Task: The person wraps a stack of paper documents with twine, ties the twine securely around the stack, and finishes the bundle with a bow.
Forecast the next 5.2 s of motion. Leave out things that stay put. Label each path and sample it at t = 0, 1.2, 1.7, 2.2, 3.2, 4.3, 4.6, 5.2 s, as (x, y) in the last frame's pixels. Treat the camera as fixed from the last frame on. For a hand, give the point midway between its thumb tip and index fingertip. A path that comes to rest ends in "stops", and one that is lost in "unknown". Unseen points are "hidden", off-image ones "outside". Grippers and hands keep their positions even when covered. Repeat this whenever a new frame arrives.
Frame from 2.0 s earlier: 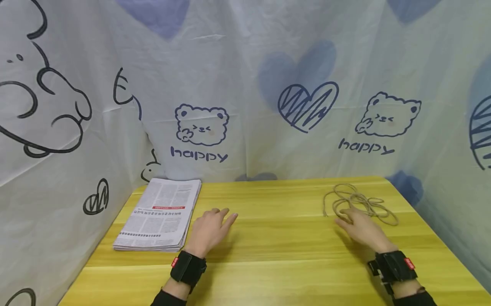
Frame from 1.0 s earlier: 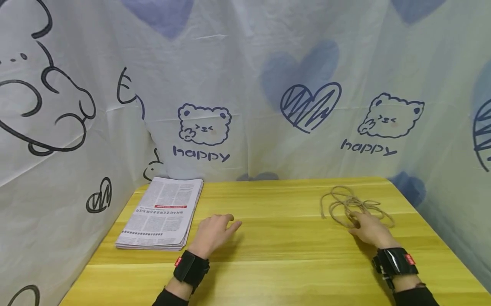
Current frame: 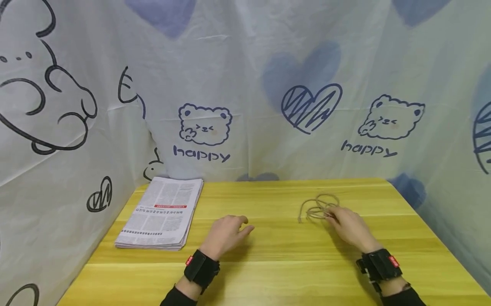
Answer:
beige twine: (322, 209) (286, 216) (280, 220) (287, 225) (296, 190) (278, 226) (267, 229) (272, 221)
left hand: (249, 221) (273, 213) (265, 217) (241, 198) (220, 196) (251, 213) (259, 219) (259, 220)
right hand: (319, 213) (287, 211) (285, 210) (318, 190) (395, 182) (282, 214) (265, 223) (274, 221)

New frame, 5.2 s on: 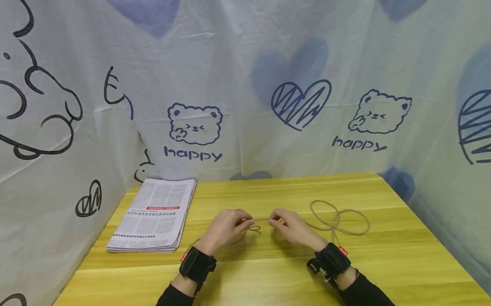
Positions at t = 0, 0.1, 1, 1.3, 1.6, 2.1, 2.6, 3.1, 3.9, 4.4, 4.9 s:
beige twine: (265, 219) (268, 213) (287, 224) (286, 232) (283, 232) (280, 234) (276, 235) (281, 244) (280, 240) (314, 242) (291, 244)
left hand: (252, 219) (249, 218) (218, 230) (199, 237) (182, 240) (153, 246) (143, 246) (154, 234) (183, 214) (191, 217) (198, 219)
right hand: (267, 219) (272, 213) (339, 214) (353, 221) (356, 222) (373, 221) (377, 218) (360, 218) (282, 221) (237, 226) (200, 218)

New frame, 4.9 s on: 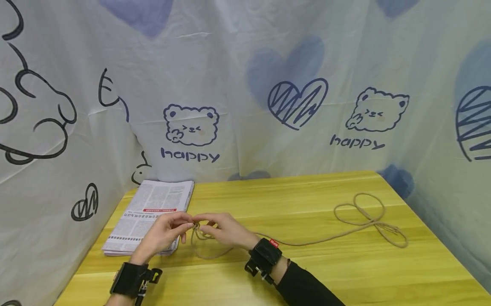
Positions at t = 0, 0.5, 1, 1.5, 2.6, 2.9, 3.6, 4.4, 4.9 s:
beige twine: (290, 245) (291, 245) (292, 245) (292, 245) (242, 244) (252, 237) (277, 242) (273, 251) (269, 253)
left hand: (196, 221) (196, 218) (160, 200) (135, 202) (135, 226) (161, 219) (191, 254) (176, 261) (144, 264)
right hand: (198, 220) (201, 222) (209, 224) (211, 222) (233, 231) (252, 232) (306, 233) (329, 236) (335, 238)

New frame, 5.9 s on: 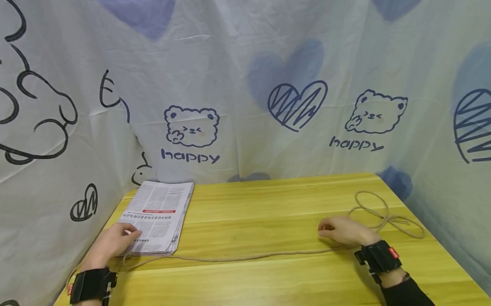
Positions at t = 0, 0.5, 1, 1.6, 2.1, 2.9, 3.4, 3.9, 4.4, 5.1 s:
stack of newspapers: (150, 218) (150, 218) (150, 218) (152, 219) (156, 217) (167, 188) (181, 176) (202, 174) (225, 179) (245, 188)
left hand: (143, 229) (139, 223) (129, 229) (133, 236) (136, 226) (141, 204) (158, 197) (178, 196) (199, 201) (218, 197)
right hand: (312, 229) (276, 229) (250, 233) (219, 245) (217, 246) (217, 242) (216, 218) (219, 200) (242, 194) (265, 192)

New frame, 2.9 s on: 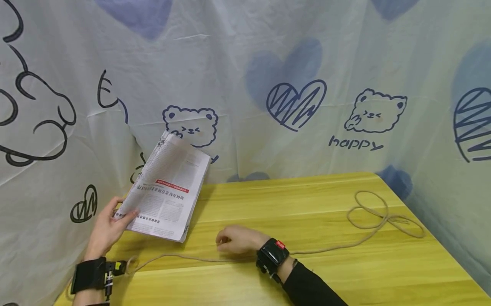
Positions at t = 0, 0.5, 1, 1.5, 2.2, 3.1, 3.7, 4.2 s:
stack of newspapers: (166, 189) (180, 176) (201, 175) (224, 179) (244, 189) (258, 224) (258, 220) (265, 231)
left hand: (140, 205) (157, 197) (177, 197) (198, 201) (217, 197) (236, 226) (234, 222) (240, 233)
right hand: (216, 242) (215, 219) (218, 201) (241, 194) (264, 192) (276, 219) (277, 218) (285, 228)

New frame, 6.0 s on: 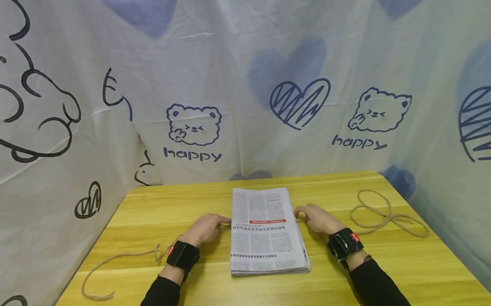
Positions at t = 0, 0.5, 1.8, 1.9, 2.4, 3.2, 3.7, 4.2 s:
beige twine: (300, 221) (302, 221) (300, 216) (300, 216) (292, 193) (259, 192) (256, 196) (254, 193)
left hand: (226, 220) (222, 217) (223, 195) (225, 193) (244, 189) (253, 188) stops
right hand: (296, 214) (303, 215) (301, 192) (299, 191) (283, 197) (254, 196) stops

